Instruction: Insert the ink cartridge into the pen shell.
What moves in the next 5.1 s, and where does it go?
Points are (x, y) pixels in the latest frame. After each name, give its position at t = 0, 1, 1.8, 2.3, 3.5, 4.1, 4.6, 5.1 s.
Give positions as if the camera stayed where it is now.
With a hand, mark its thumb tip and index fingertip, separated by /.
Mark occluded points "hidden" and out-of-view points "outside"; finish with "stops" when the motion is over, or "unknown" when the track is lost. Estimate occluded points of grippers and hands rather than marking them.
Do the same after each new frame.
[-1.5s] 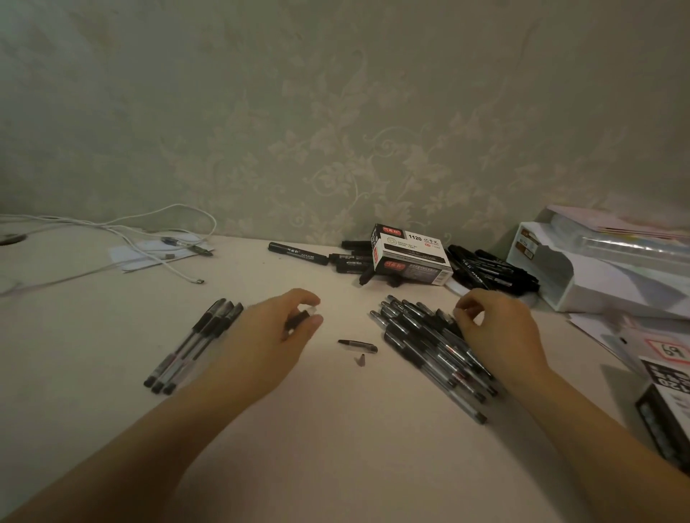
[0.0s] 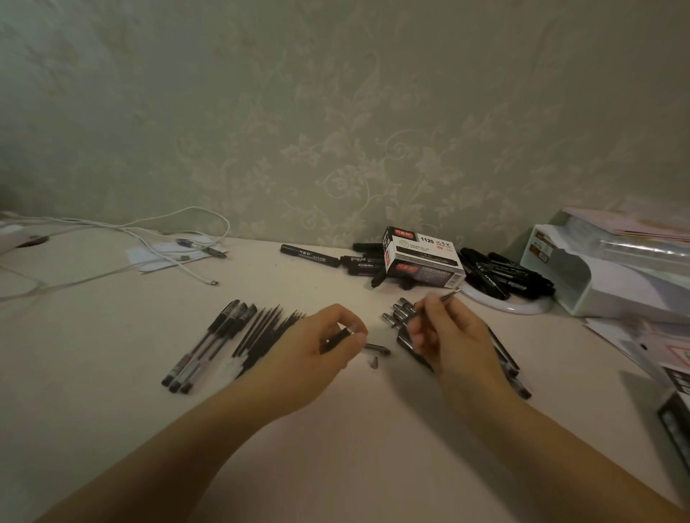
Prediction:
clear pen cap with black clip: (376, 348) (376, 348) (376, 348) hidden hidden hidden (372, 347) (372, 331)
small metal pen tip cone: (374, 362) (374, 362) (370, 349) (367, 342) (367, 342) (369, 342) (353, 321) (355, 334)
thin black ink cartridge: (423, 311) (405, 313) hidden hidden hidden hidden hidden hidden
left hand: (366, 334)/(369, 336) (367, 339)/(381, 346) (360, 337)/(369, 338) (367, 345)/(370, 348) (367, 347)/(374, 344) (370, 346)/(376, 344) (343, 325)/(348, 331) (346, 335)/(353, 333)
right hand: (425, 295)/(408, 308) (409, 299)/(394, 308) (370, 357)/(367, 357) (369, 345)/(365, 338) (369, 340)/(367, 354) (373, 336)/(373, 357) (371, 349)/(369, 333) (383, 337)/(376, 328)

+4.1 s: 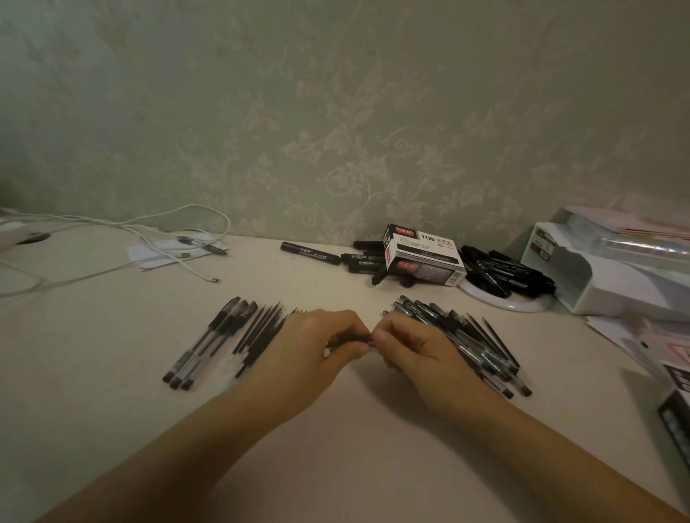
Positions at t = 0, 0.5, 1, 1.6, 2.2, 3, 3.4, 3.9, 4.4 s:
clear gel pen with black grip: (341, 342) (324, 330) (328, 334) (337, 337) (343, 338) hidden hidden (173, 335) (173, 335)
clear pen cap with black clip: hidden (372, 344) (373, 327) (365, 335) (366, 339) hidden hidden (203, 301) (203, 301)
small metal pen tip cone: (370, 339) (354, 318) (356, 331) hidden hidden hidden hidden hidden hidden
clear gel pen with black grip: hidden hidden hidden hidden hidden hidden hidden (427, 370) (352, 349)
left hand: (370, 343)/(377, 341) (344, 322)/(349, 328) (347, 331)/(354, 330) (353, 338)/(343, 336) (357, 335)/(345, 337) (204, 308)/(197, 316) (241, 294)/(228, 294) (369, 334)/(366, 338) (368, 347)/(358, 359)
right hand: (374, 333)/(374, 354) (371, 346)/(369, 330) (383, 334)/(377, 325) (379, 340)/(370, 333) (376, 340)/(368, 333) (390, 332)/(381, 317) (400, 334)/(409, 336) (391, 314)/(400, 331) (365, 334)/(364, 346)

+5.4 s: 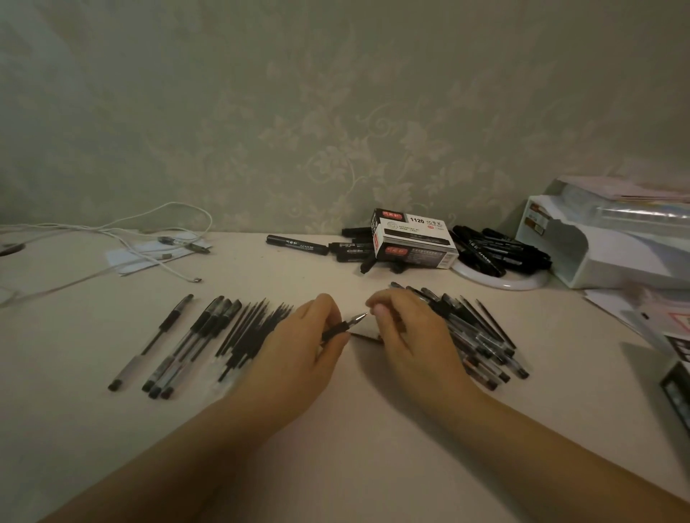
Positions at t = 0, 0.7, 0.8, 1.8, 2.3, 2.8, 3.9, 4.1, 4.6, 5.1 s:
clear gel pen with black grip: (334, 331) (342, 330) (335, 332) (337, 339) (332, 328) (336, 318) (315, 325) (302, 319) (261, 318) (267, 321)
small metal pen tip cone: (359, 318) (354, 325) (361, 314) (359, 325) (362, 337) (365, 348) stops
thin black ink cartridge: hidden hidden hidden hidden (353, 313) (355, 300) (467, 293) (471, 299) (481, 317) (481, 317)
left hand: (350, 329)/(342, 326) (356, 329)/(357, 336) (361, 334)/(350, 328) (360, 333)/(360, 330) (343, 322)/(357, 313) (343, 318)/(362, 299) (331, 314)/(342, 302) (314, 306)/(322, 298) (281, 320)/(259, 329) (269, 320)/(258, 336)
right hand: (372, 308)/(364, 311) (357, 329)/(351, 323) (355, 327)/(351, 311) (359, 317)/(360, 316) (363, 329)/(355, 332) (362, 317)/(361, 309) (464, 295)/(465, 297) (465, 303)/(467, 303) (376, 306)/(371, 308) (360, 329)/(351, 332)

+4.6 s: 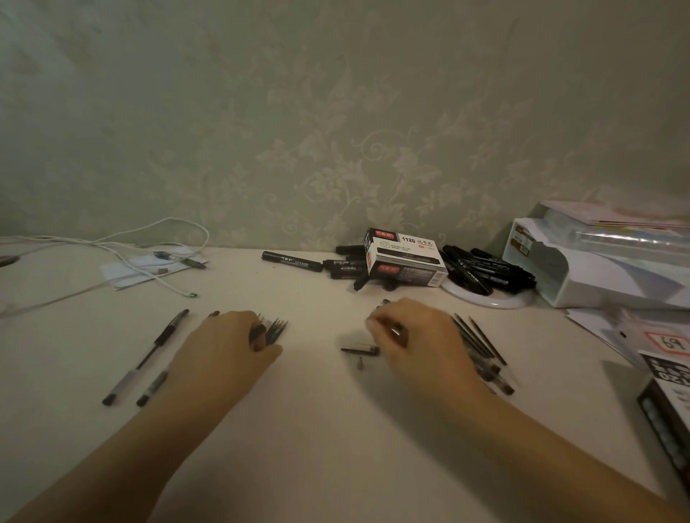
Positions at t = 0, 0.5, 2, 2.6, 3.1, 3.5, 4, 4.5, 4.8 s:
clear gel pen with black grip: (257, 333) (262, 337) (322, 347) (318, 348) (282, 327) (321, 348) (329, 353) stops
small metal pen tip cone: (360, 363) (360, 363) (360, 363) (356, 353) (353, 345) (350, 338) (349, 348) hidden hidden
thin black ink cartridge: hidden hidden (393, 314) (340, 332) (296, 319) hidden hidden hidden hidden
left hand: (276, 336)/(255, 344) (264, 336)/(253, 351) (342, 337)/(352, 344) (353, 352)/(344, 342) (299, 340)/(290, 325) (342, 345)/(346, 345) (348, 352)/(357, 354) stops
right hand: (369, 322)/(364, 325) (353, 345)/(345, 348) (401, 301)/(387, 312) (344, 362)/(355, 352) (362, 344)/(362, 343) (355, 341)/(353, 333) (351, 343)/(346, 351) (348, 342)/(352, 363) (349, 341)/(349, 354)

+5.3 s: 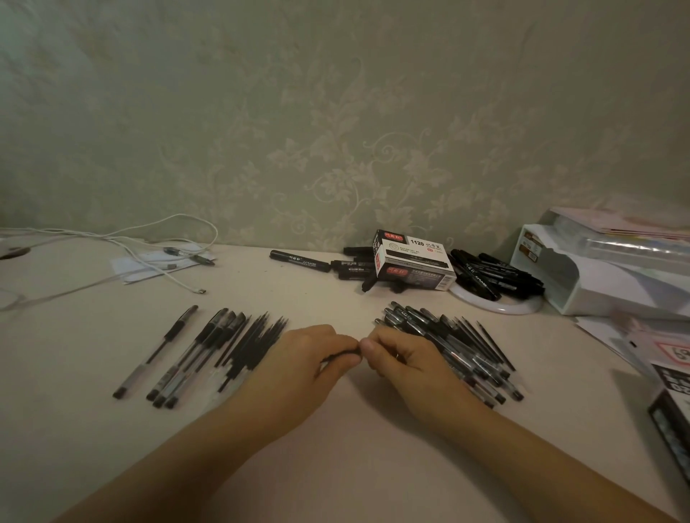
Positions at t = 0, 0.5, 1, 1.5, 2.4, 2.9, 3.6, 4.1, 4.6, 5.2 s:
clear gel pen with black grip: (339, 354) (322, 343) (324, 348) (334, 350) (340, 352) (224, 302) (198, 330) (177, 352) stops
clear pen cap with black clip: hidden (366, 350) (365, 340) (367, 346) (284, 306) (243, 286) (223, 302) (207, 314) stops
small metal pen tip cone: hidden (348, 331) (352, 345) hidden hidden hidden hidden hidden hidden hidden
clear gel pen with black grip: hidden hidden hidden hidden hidden hidden hidden (396, 344) (355, 359) (347, 355)
clear pen cap with black clip: hidden hidden hidden hidden hidden hidden hidden (374, 330) (345, 298) hidden
left hand: (360, 351)/(369, 352) (340, 337)/(348, 329) (341, 346)/(351, 341) (348, 352)/(357, 345) (350, 351)/(353, 350) (231, 294)/(228, 295) (229, 308)/(216, 303) (326, 344)/(329, 347) (356, 330)/(365, 333) (354, 352)/(354, 366)
right hand: (362, 342)/(369, 370) (361, 351)/(360, 334) (367, 341)/(358, 341) (361, 347)/(352, 344) (356, 353)/(353, 353) (359, 343)/(356, 326) (374, 343)/(367, 328) (389, 337)/(392, 329) (346, 334)/(344, 340) (352, 345)/(356, 351)

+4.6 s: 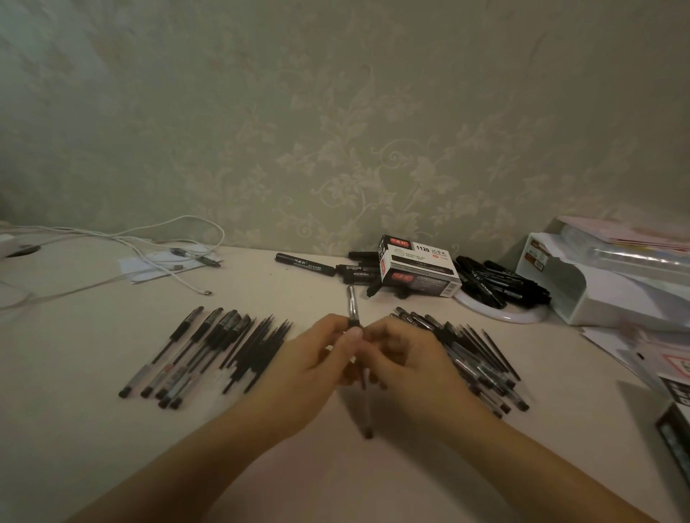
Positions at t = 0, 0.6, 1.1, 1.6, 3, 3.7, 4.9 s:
clear gel pen with black grip: (360, 364) (352, 360) (354, 353) (341, 353) (351, 353) (349, 348) (343, 342)
clear pen cap with black clip: (351, 303) hidden hidden (360, 346) hidden hidden (365, 354)
left hand: (361, 336)/(371, 339) (359, 358)/(358, 372) (365, 357)/(353, 369) (367, 352)/(332, 373) (363, 354)/(361, 355) (362, 351)/(365, 347) (345, 338)/(361, 329)
right hand: (351, 339)/(350, 345) (357, 350)/(360, 356) (359, 344)/(364, 360) (365, 339)/(368, 348) (359, 354)/(358, 351) (363, 345)/(362, 357) (372, 348)/(368, 344)

